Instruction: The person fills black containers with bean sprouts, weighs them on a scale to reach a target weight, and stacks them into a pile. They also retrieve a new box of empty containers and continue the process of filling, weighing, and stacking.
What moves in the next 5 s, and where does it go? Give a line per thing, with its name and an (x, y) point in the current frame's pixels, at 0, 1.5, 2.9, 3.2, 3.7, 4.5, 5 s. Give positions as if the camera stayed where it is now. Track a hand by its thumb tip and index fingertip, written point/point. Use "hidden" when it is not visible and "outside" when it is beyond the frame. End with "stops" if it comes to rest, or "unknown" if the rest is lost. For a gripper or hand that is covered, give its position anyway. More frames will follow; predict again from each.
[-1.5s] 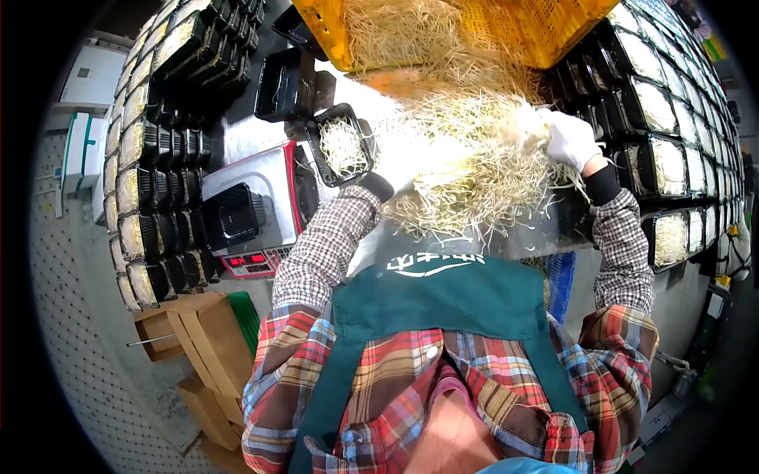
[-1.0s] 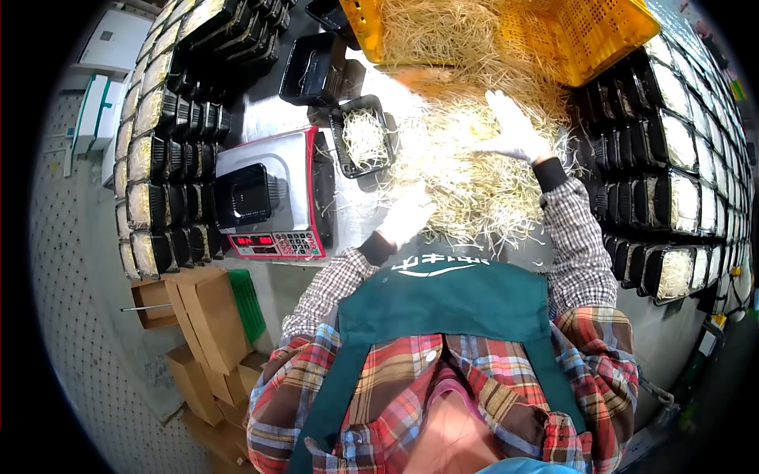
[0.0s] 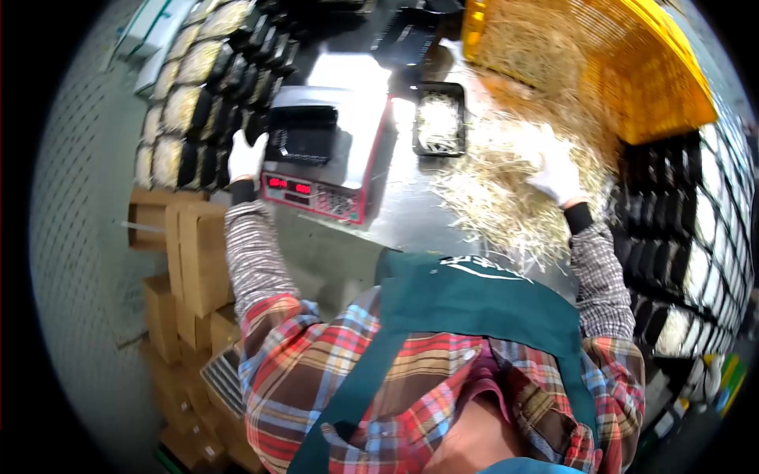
black plastic tray: (301, 134) (561, 124) (324, 134) (321, 134) (310, 136) stops
bunch of bean sprouts: (525, 146) (630, 164) (325, 130) (327, 130) (299, 138) (299, 138) (325, 129)
left hand: (263, 135)/(242, 129) (547, 121)/(555, 87) (322, 135)/(317, 113) (316, 133)/(312, 111) (246, 138)/(258, 119) (305, 171)/(288, 113) (334, 146)/(331, 106)
right hand: (524, 180)/(542, 133) (598, 180)/(597, 160) (341, 132)/(328, 100) (354, 106)/(348, 98) (470, 73)/(457, 61) (422, 112)/(422, 69) (359, 134)/(354, 110)

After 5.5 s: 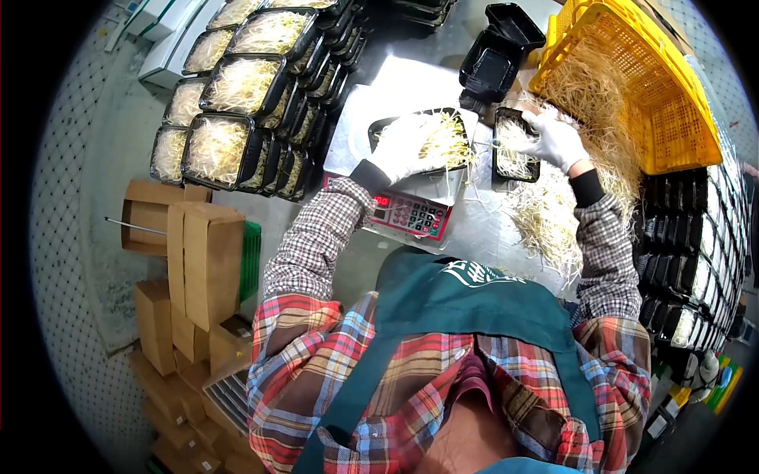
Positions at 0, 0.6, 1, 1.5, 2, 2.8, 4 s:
black plastic tray: (420, 142) (413, 159) (411, 162) (408, 163) (408, 163) (417, 162) (405, 151)
bunch of bean sprouts: (438, 141) (430, 158) (426, 169) (407, 165) (424, 166) (423, 162) (404, 151)
left hand: (440, 156)/(438, 124) (430, 177)/(435, 140) (423, 184)/(427, 148) (376, 149)/(374, 123) (420, 162)/(422, 137) (405, 160)/(403, 133) (301, 388)/(307, 381)
right hand: (509, 150)/(521, 113) (530, 152)/(524, 135) (421, 139)/(413, 124) (470, 162)/(467, 112) (467, 144)/(464, 133) (450, 166)/(455, 141) (281, 290)/(271, 278)

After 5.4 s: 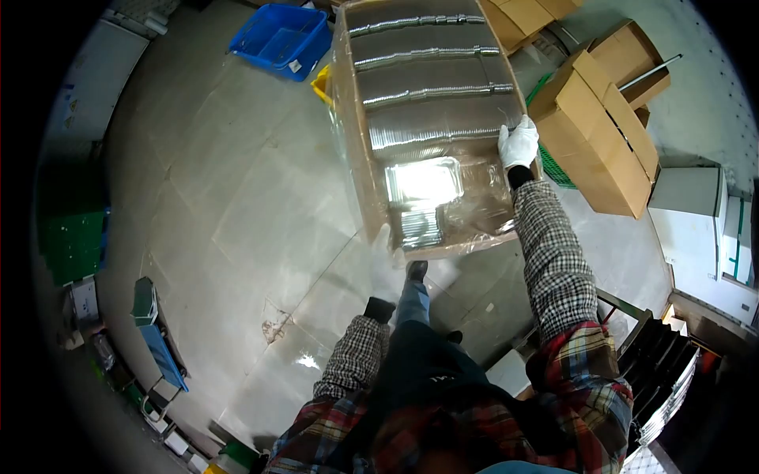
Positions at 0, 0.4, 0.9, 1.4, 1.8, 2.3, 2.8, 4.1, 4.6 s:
black plastic tray: (578, 462) (578, 462) (578, 462) (578, 462) (578, 462) (578, 462) (578, 462) (570, 454) (564, 437)
stack of clear plastic lids: (485, 118) (483, 121) (485, 124) (611, 253) outside outside outside stops
bunch of bean sprouts: (577, 461) (577, 461) (577, 461) (577, 461) (577, 461) (577, 461) (577, 461) (570, 455) (564, 438)
left hand: (397, 240)/(390, 227) (404, 250)/(394, 228) (406, 252)/(398, 225) (441, 262)/(448, 237) (545, 385)/(554, 376) (565, 447)/(576, 445) (594, 459)/(599, 459) (597, 459)/(600, 457) (594, 446)/(594, 445)
right hand: (499, 127)/(521, 115) (493, 121)/(521, 112) (500, 124)/(518, 107) (627, 300)/(638, 278) outside outside outside outside (569, 470)/(569, 468)

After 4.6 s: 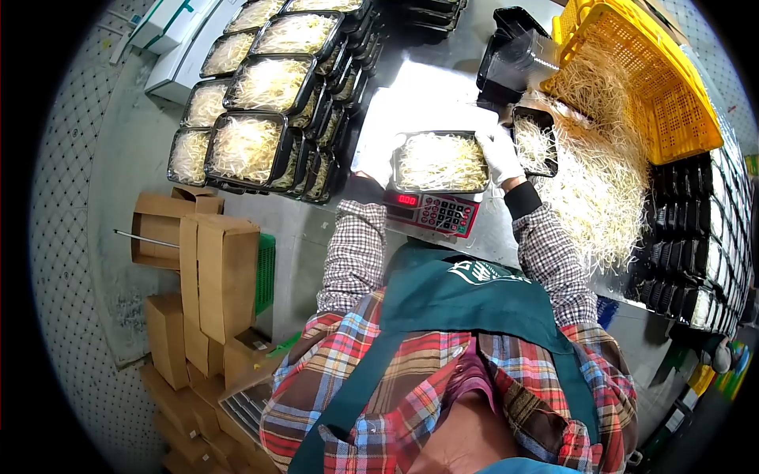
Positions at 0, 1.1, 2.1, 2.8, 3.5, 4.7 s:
black plastic tray: (440, 162) (422, 47) stops
black plastic tray: (534, 142) (534, 142) (477, 126) (466, 138) stops
clear plastic lid: (440, 161) (423, 43) stops
bunch of bean sprouts: (440, 162) (422, 44) stops
bunch of bean sprouts: hidden hidden hidden (614, 169) (607, 189) (601, 175)
left hand: (400, 137)/(405, 130) (454, 127)/(455, 115) (509, 162)/(511, 147) (598, 157)/(609, 142) (592, 200)/(601, 165) (593, 181)/(590, 144)
right hand: (477, 133)/(479, 129) (492, 87)/(492, 77) (594, 209)/(610, 183) (626, 182)/(634, 157) (613, 214)/(621, 176) (604, 208)/(617, 161)

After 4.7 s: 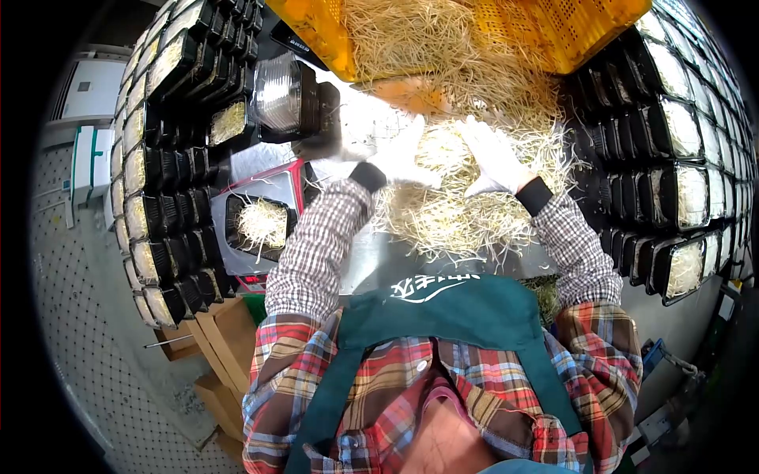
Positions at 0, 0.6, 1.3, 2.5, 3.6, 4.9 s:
bunch of bean sprouts: (446, 154) (456, 153) (449, 109) (445, 156) (436, 153) (442, 141)
left hand: (432, 172)/(419, 120) (432, 168)/(437, 146) (414, 191)/(405, 167) (415, 147)/(427, 143) (414, 141)/(419, 131) (423, 132)/(436, 93)
right hand: (469, 193)/(463, 124) (488, 157)/(477, 121) (474, 136)/(467, 102) (461, 130)/(450, 114) (436, 140)/(434, 114) (454, 171)/(467, 106)

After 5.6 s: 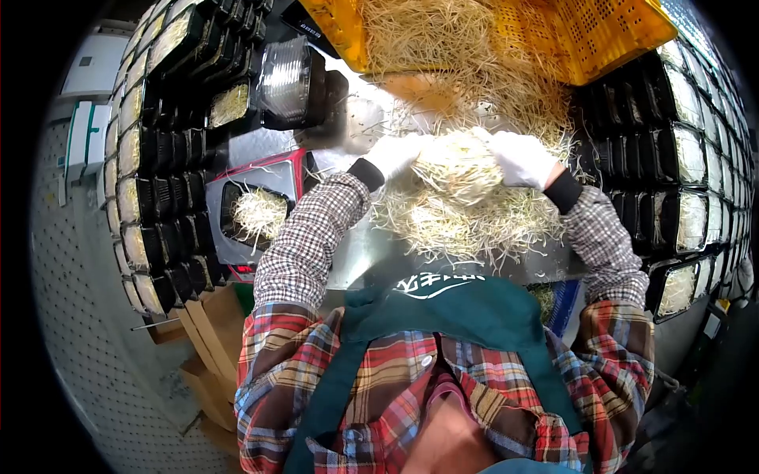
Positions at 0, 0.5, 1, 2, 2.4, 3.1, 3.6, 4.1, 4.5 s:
black plastic tray: (256, 214) (256, 214) (256, 214) (256, 216) (253, 209) (248, 229) (236, 240) (233, 245) (240, 236)
bunch of bean sprouts: (457, 165) (408, 126) (386, 158) (395, 149) (402, 124) (242, 219) (242, 228) (236, 236) (249, 221)
left hand: (418, 149)/(422, 141) (382, 200)/(370, 166) (389, 186)/(395, 180) (237, 203)/(234, 195) (228, 202)/(227, 188) (232, 220)/(228, 204) (239, 240)/(223, 219) (242, 251)/(211, 223) (259, 244)/(238, 209)
right hand: (507, 159)/(482, 124) (431, 161)/(437, 98) (393, 194)/(381, 123) (404, 184)/(401, 115) (425, 140)/(425, 93) (237, 241)/(219, 224) (248, 237)/(227, 220) (252, 238)/(224, 213) (261, 213)/(271, 204)

